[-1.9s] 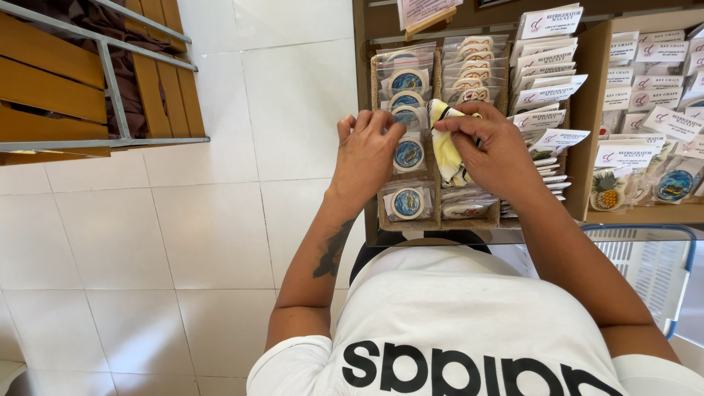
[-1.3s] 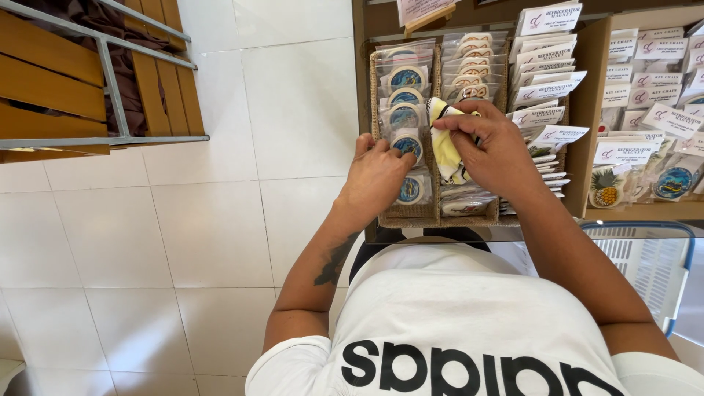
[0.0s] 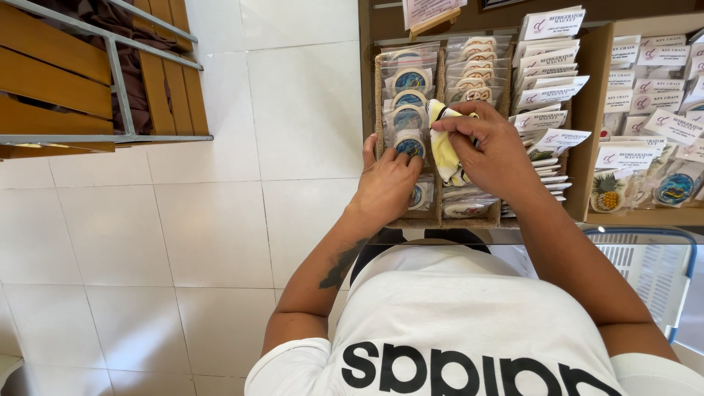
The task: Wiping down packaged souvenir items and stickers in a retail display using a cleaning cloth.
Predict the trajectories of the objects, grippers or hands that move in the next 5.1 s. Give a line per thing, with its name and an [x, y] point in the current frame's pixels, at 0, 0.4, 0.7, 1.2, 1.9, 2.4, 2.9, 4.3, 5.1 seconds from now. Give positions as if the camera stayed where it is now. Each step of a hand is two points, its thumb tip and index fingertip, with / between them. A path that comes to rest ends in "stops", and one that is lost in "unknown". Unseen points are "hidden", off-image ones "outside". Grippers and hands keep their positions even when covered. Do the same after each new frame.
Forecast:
yellow cleaning cloth: [445, 148] [449, 147] [451, 149] [449, 152] [555, 183] [703, 183] [700, 173] outside [663, 210]
packaged pineapple magnet: [608, 186] [608, 186] [608, 186] [608, 186] [608, 186] [608, 186] [608, 186] [630, 181] [640, 159]
packaged round blue souvenir: [415, 195] [410, 167] [412, 164] [413, 169] [416, 163] stops
left hand: [405, 197]/[411, 166] [406, 172]/[408, 145] [405, 167]/[412, 145] [401, 172]/[414, 145] [513, 172]/[517, 163] [610, 153]/[619, 139] [605, 163]/[615, 137] [640, 168]/[648, 160] [639, 125]/[630, 106]
right hand: [454, 135]/[435, 131] [457, 133]/[441, 128] [459, 134]/[442, 130] [459, 136]/[442, 133] [547, 181]/[556, 143] outside outside outside [666, 197]/[659, 175]

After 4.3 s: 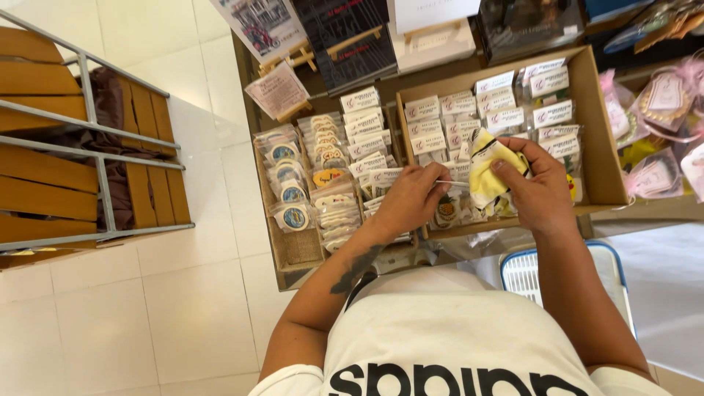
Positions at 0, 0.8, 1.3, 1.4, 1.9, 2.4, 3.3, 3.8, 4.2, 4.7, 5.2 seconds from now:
yellow cleaning cloth: [491, 171] [459, 215] [431, 215] [428, 215] [399, 200] [364, 201] [328, 223] [369, 189] [351, 216] [336, 244] [334, 245]
packaged pineapple magnet: [444, 198] [421, 180] [398, 170] [390, 169] [380, 158] [362, 156] [318, 171] [320, 181] [297, 220] [300, 220] [293, 226]
left hand: [444, 187]/[445, 180] [404, 156]/[399, 145] [385, 182]/[382, 164] [380, 183]/[378, 167] [378, 186]/[376, 169] [353, 188]/[354, 172] [302, 185]/[303, 168] [307, 197]/[307, 176] [282, 230]/[286, 216] [282, 229]/[284, 217] [276, 220]/[263, 199]
right hand: [499, 167]/[497, 145] [455, 205]/[448, 190] [427, 199]/[422, 186] [420, 200]/[414, 187] [398, 194]/[390, 172] [361, 192]/[356, 177] [324, 218]/[314, 204] [366, 182]/[360, 164] [344, 207]/[337, 193] [326, 241]/[325, 227] [326, 240]/[325, 230]

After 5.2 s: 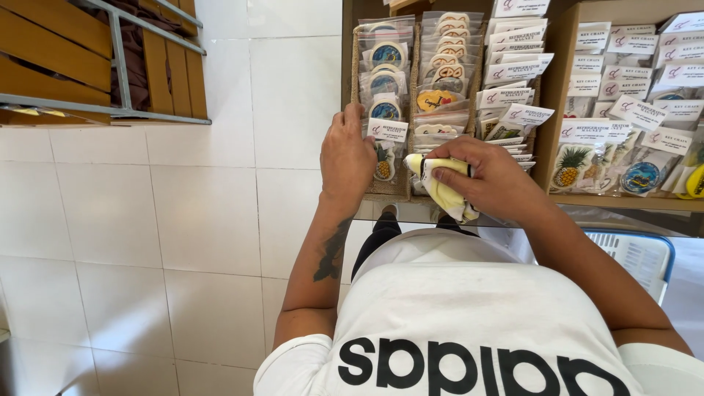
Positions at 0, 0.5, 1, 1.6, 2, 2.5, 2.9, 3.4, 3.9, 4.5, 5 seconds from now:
yellow cleaning cloth: [443, 185] [610, 160] [668, 167] [680, 149] [621, 157] [518, 171] [451, 170] [420, 170] [413, 169] [415, 166] [417, 147]
packaged pineapple magnet: [384, 152] [387, 150] [387, 150] [387, 150] [387, 150] [387, 150] [387, 150] [387, 150] [378, 134] [376, 132] [374, 127]
packaged pineapple magnet: [572, 157] [572, 157] [572, 157] [605, 141] [585, 119] [419, 140] [379, 168] [373, 172] [370, 171] [373, 166] [377, 163]
left hand: [367, 140]/[360, 110] [496, 150]/[508, 127] [562, 132]/[562, 120] [598, 125]/[597, 117] [567, 104]/[564, 91] [415, 126]/[413, 114] [376, 153]/[378, 142] [367, 163]/[375, 154] [363, 162]/[371, 152] [370, 155]/[376, 146] [370, 149]/[376, 137]
right hand: [436, 178]/[434, 165] [618, 147]/[617, 122] [666, 155]/[662, 136] [687, 135]/[691, 111] [623, 152]/[625, 123] [512, 163]/[502, 146] [444, 162]/[443, 150] [409, 162]/[395, 151] [401, 157]/[388, 148] [400, 151]/[392, 145] [406, 138]/[390, 136]

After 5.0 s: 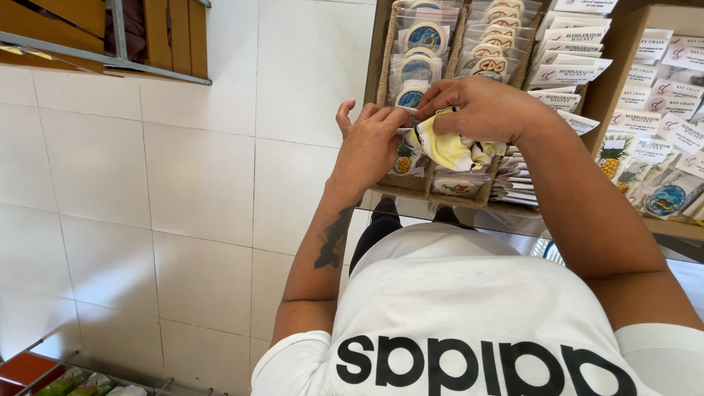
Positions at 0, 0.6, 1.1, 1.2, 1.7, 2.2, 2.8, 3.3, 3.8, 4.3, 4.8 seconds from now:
yellow cleaning cloth: [452, 143] [565, 172] [698, 197] [688, 200] [679, 203] outside [684, 183] [523, 185] [447, 183] [451, 185] [478, 186]
packaged pineapple magnet: [404, 154] [409, 144] [413, 135] [413, 135] [413, 135] [413, 135] [413, 135] [413, 135] [413, 135] [413, 135] hidden
packaged pineapple magnet: [614, 154] [614, 154] [614, 154] [614, 154] [613, 155] [650, 123] [587, 110] [474, 135] [408, 147] stops
left hand: [398, 137]/[407, 126] [473, 133]/[488, 116] [619, 153]/[650, 138] [613, 143]/[650, 117] [618, 129]/[630, 122] [661, 106]/[663, 52] [562, 119]/[579, 34] [465, 145]/[478, 107] [400, 157]/[403, 134] [398, 154]/[405, 143] [394, 145]/[406, 111]
right hand: [443, 132]/[424, 127] [577, 156]/[552, 133] outside outside/[698, 161] [694, 189]/[682, 168] outside [673, 175]/[678, 145] [508, 172]/[510, 122] [432, 171]/[423, 144] [436, 175]/[425, 142] [471, 173]/[455, 151]

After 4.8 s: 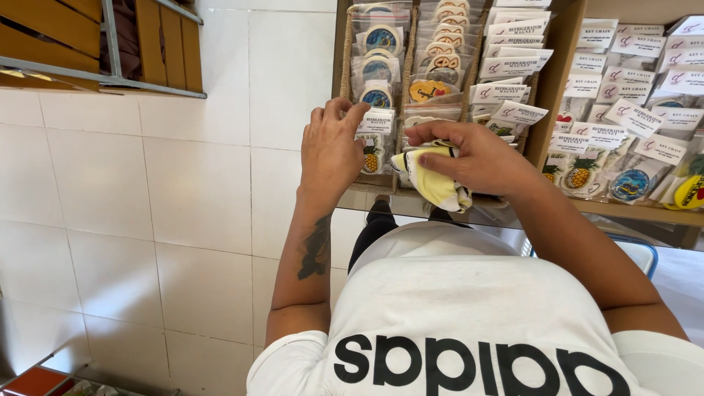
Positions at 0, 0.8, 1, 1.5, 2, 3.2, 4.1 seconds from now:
yellow cleaning cloth: [432, 176] [677, 157] [687, 162] [693, 152] [595, 177] [460, 165] [409, 166]
packaged pineapple magnet: [556, 163] [556, 163] [556, 163] [613, 161] [565, 113] [372, 162] [364, 165]
left hand: [357, 142]/[365, 109] [555, 135]/[570, 119] [550, 134]/[550, 129] [603, 144]/[605, 132] [553, 108]/[562, 80] [363, 158]/[370, 139] [352, 154]/[358, 145]
right hand: [424, 163]/[409, 144] outside outside outside [595, 183]/[588, 154] [454, 158]/[441, 140] [400, 157]/[380, 140]

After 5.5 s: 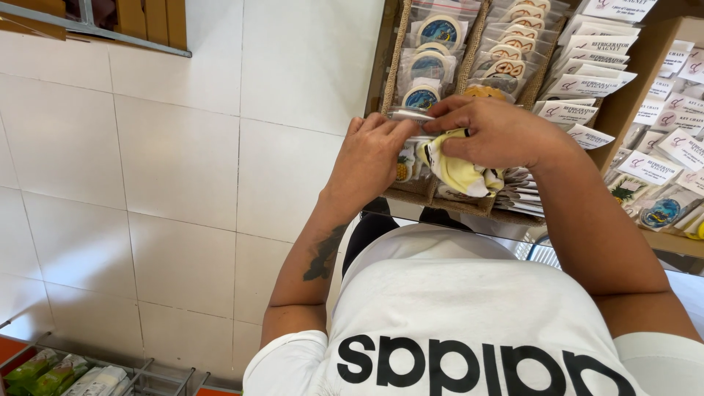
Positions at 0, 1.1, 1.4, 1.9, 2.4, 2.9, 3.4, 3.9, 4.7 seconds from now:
yellow cleaning cloth: [456, 165] [508, 186] [548, 201] outside outside outside [661, 224] [515, 217] [472, 208]
packaged pineapple magnet: [631, 185] [631, 185] [631, 185] [631, 185] [647, 199] [666, 175] [607, 153] [453, 164] [414, 170]
left hand: [394, 141]/[412, 137] [408, 160]/[427, 100] [474, 173]/[506, 129] [613, 191]/[665, 166] [654, 182]/[657, 174] [684, 145]/[675, 132] [614, 129]/[609, 113] [449, 152]/[450, 141] [407, 154]/[406, 132]
right hand: [449, 151]/[431, 139] [507, 171]/[480, 156] [553, 184]/[533, 166] outside outside outside [653, 204]/[647, 175] [500, 205]/[481, 180] [453, 197]/[438, 170]

